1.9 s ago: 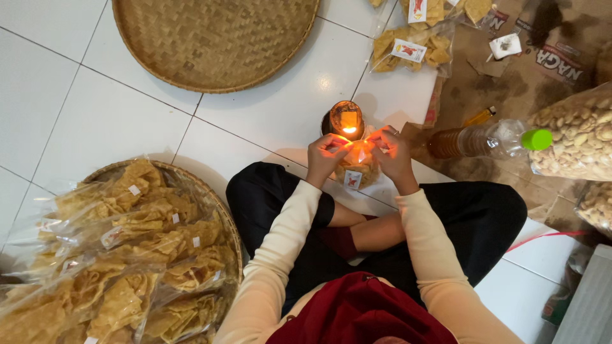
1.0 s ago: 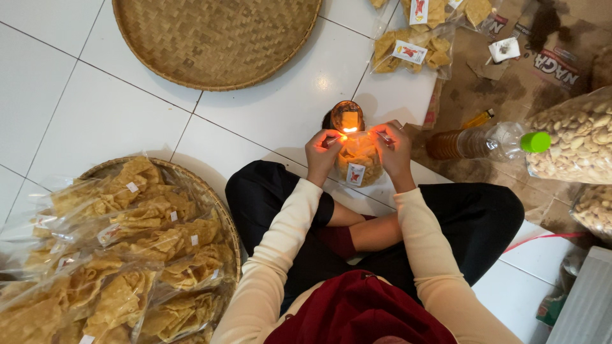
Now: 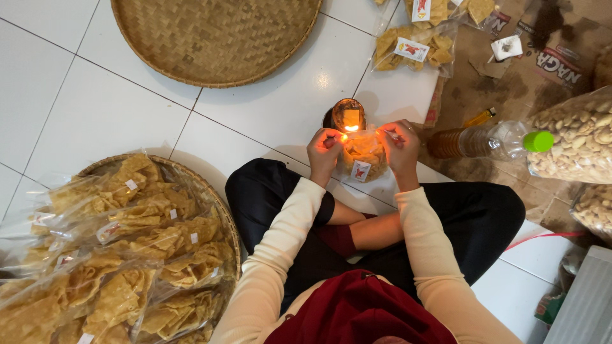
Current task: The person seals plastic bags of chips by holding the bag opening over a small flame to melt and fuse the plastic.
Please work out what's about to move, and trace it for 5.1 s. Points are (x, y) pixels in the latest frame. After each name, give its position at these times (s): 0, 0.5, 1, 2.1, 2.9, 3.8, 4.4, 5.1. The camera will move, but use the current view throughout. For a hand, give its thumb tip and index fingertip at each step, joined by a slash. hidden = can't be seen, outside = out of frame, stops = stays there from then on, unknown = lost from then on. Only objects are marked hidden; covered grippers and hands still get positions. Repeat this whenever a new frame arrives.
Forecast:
small clear bag of chips with label: (363, 157) (366, 157) (368, 158) (370, 159) (372, 161) (368, 169) (352, 169) (349, 166)
right hand: (379, 133)/(381, 132) (384, 135)/(385, 135) (386, 135)/(388, 134) (392, 134)/(395, 135) (395, 138)/(398, 138) (382, 145)/(386, 143) (366, 150)/(369, 148) (366, 142)/(367, 139)

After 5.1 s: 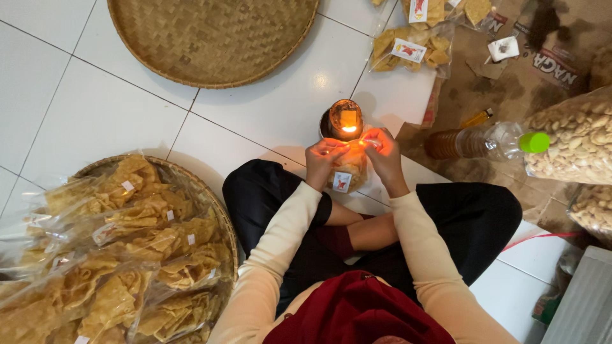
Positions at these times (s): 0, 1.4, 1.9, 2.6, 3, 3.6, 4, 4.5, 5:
small clear bag of chips with label: (348, 169) (342, 164) (341, 165) (339, 165) (338, 165) (336, 166) (338, 164) (343, 163) (351, 166)
left hand: (345, 147)/(342, 148) (329, 146)/(330, 143) (326, 148)/(328, 146) (323, 150)/(324, 148) (320, 152)/(321, 149) (317, 154)/(317, 151) (321, 150)/(321, 148) (328, 146)/(328, 143) (339, 147)/(340, 144)
right hand: (364, 145)/(365, 142) (357, 140)/(361, 134) (357, 141)/(359, 135) (354, 141)/(359, 137) (356, 139)/(357, 139) (354, 140)/(353, 143) (357, 138)/(357, 139) (364, 135)/(364, 136) (369, 137)/(372, 130)

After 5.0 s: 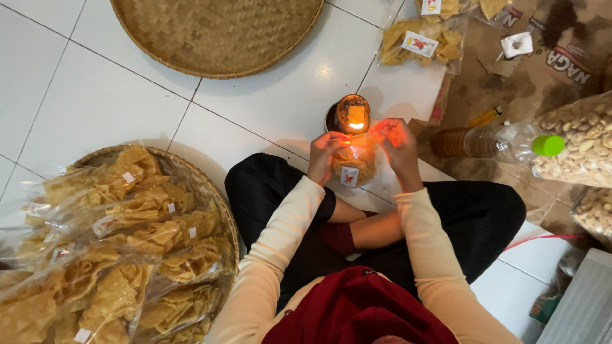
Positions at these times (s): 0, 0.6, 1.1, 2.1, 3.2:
small clear bag of chips with label: (354, 161) (357, 164) (376, 177) outside outside
left hand: (345, 143)/(345, 139) (349, 148)/(350, 145) (357, 162)/(375, 156) (356, 204)/(357, 168) (369, 180)/(359, 182)
right hand: (377, 133)/(381, 127) (408, 146)/(411, 141) (401, 169)/(406, 168) (435, 55)/(428, 40) (372, 194)/(385, 185)

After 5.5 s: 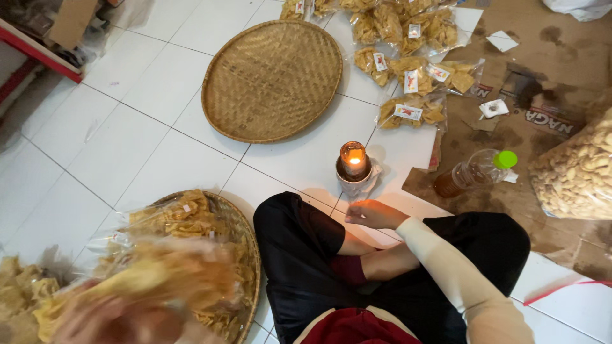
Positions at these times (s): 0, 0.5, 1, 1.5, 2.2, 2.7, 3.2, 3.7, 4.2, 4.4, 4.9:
long clear bag of chips with barcode label: (158, 277) (346, 211) (353, 208) (342, 162) (349, 136) (338, 138) (374, 146) (362, 163) (368, 162) (369, 164) (357, 182)
left hand: (108, 317)/(105, 321) (328, 194)/(330, 194) (334, 185)/(315, 162) (346, 226)/(304, 135) (345, 171)/(321, 147) (353, 159)/(323, 128) (372, 171)/(348, 130) (381, 206)/(347, 153) (383, 214)/(343, 149) (382, 218)/(354, 156) (369, 224)/(340, 162)
right hand: (348, 222)/(352, 218) (373, 237)/(350, 198) (374, 246)/(351, 205) (349, 213)/(347, 142) (349, 183)/(380, 123) (361, 183)/(381, 124) (383, 201)/(387, 126) (376, 226)/(380, 145) (383, 190)/(385, 156) (384, 191)/(386, 161) (365, 225)/(366, 152)

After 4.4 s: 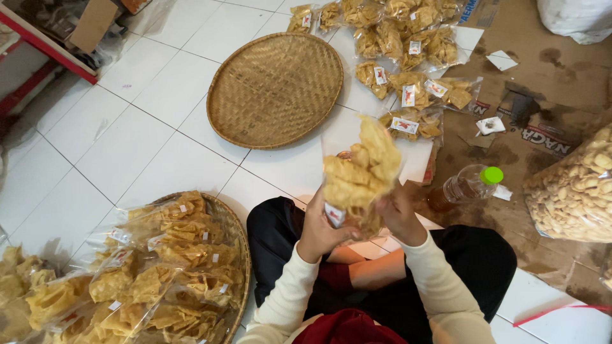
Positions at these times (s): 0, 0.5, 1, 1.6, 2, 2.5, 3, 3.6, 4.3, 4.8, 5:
long clear bag of chips with barcode label: (360, 179) (343, 196) (337, 203) (393, 185) (370, 184) (364, 197) (346, 197) (333, 189) (328, 199) (319, 194) (315, 195)
left hand: (363, 234)/(343, 170) (350, 240)/(330, 175) (347, 225)/(315, 178) (338, 223)/(359, 197) (323, 225)/(352, 206) (312, 215)/(329, 199) (307, 223)/(311, 192) (293, 225)/(291, 195) (296, 222)/(296, 200) (285, 215)/(285, 199) (295, 221)/(292, 199)
right hand: (375, 207)/(380, 176) (349, 240)/(356, 167) (342, 248)/(348, 170) (364, 219)/(385, 184) (390, 193)/(416, 147) (426, 196)/(415, 188) (419, 189)/(414, 186) (399, 170)/(397, 165) (380, 178)/(373, 175) (374, 182)/(369, 163) (371, 180)/(370, 166)

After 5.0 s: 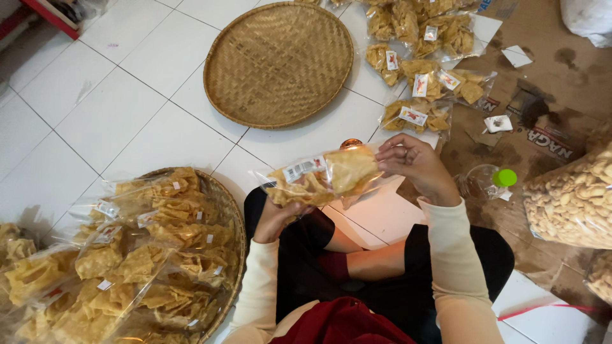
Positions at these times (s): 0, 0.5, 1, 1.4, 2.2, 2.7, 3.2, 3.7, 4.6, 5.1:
long clear bag of chips with barcode label: (323, 178) (321, 184) (326, 176) (320, 179) (317, 183) (316, 189) (321, 187) (320, 188) (340, 183) (331, 199)
left hand: (300, 203)/(296, 179) (299, 201)/(296, 181) (315, 193)/(259, 166) (315, 192)/(256, 163) (295, 192)/(247, 158) (301, 201)/(293, 169) (313, 216)/(292, 165) (310, 199)/(286, 168) (316, 209)/(324, 177) (307, 222)/(276, 167)
right hand: (385, 167)/(385, 152) (372, 174)/(369, 169) (370, 170)/(367, 154) (360, 179)/(355, 163) (369, 182)/(360, 162) (362, 176)/(359, 169) (364, 178)/(365, 176) (358, 181)/(361, 181) (370, 193)/(395, 139) (338, 233)/(343, 170)

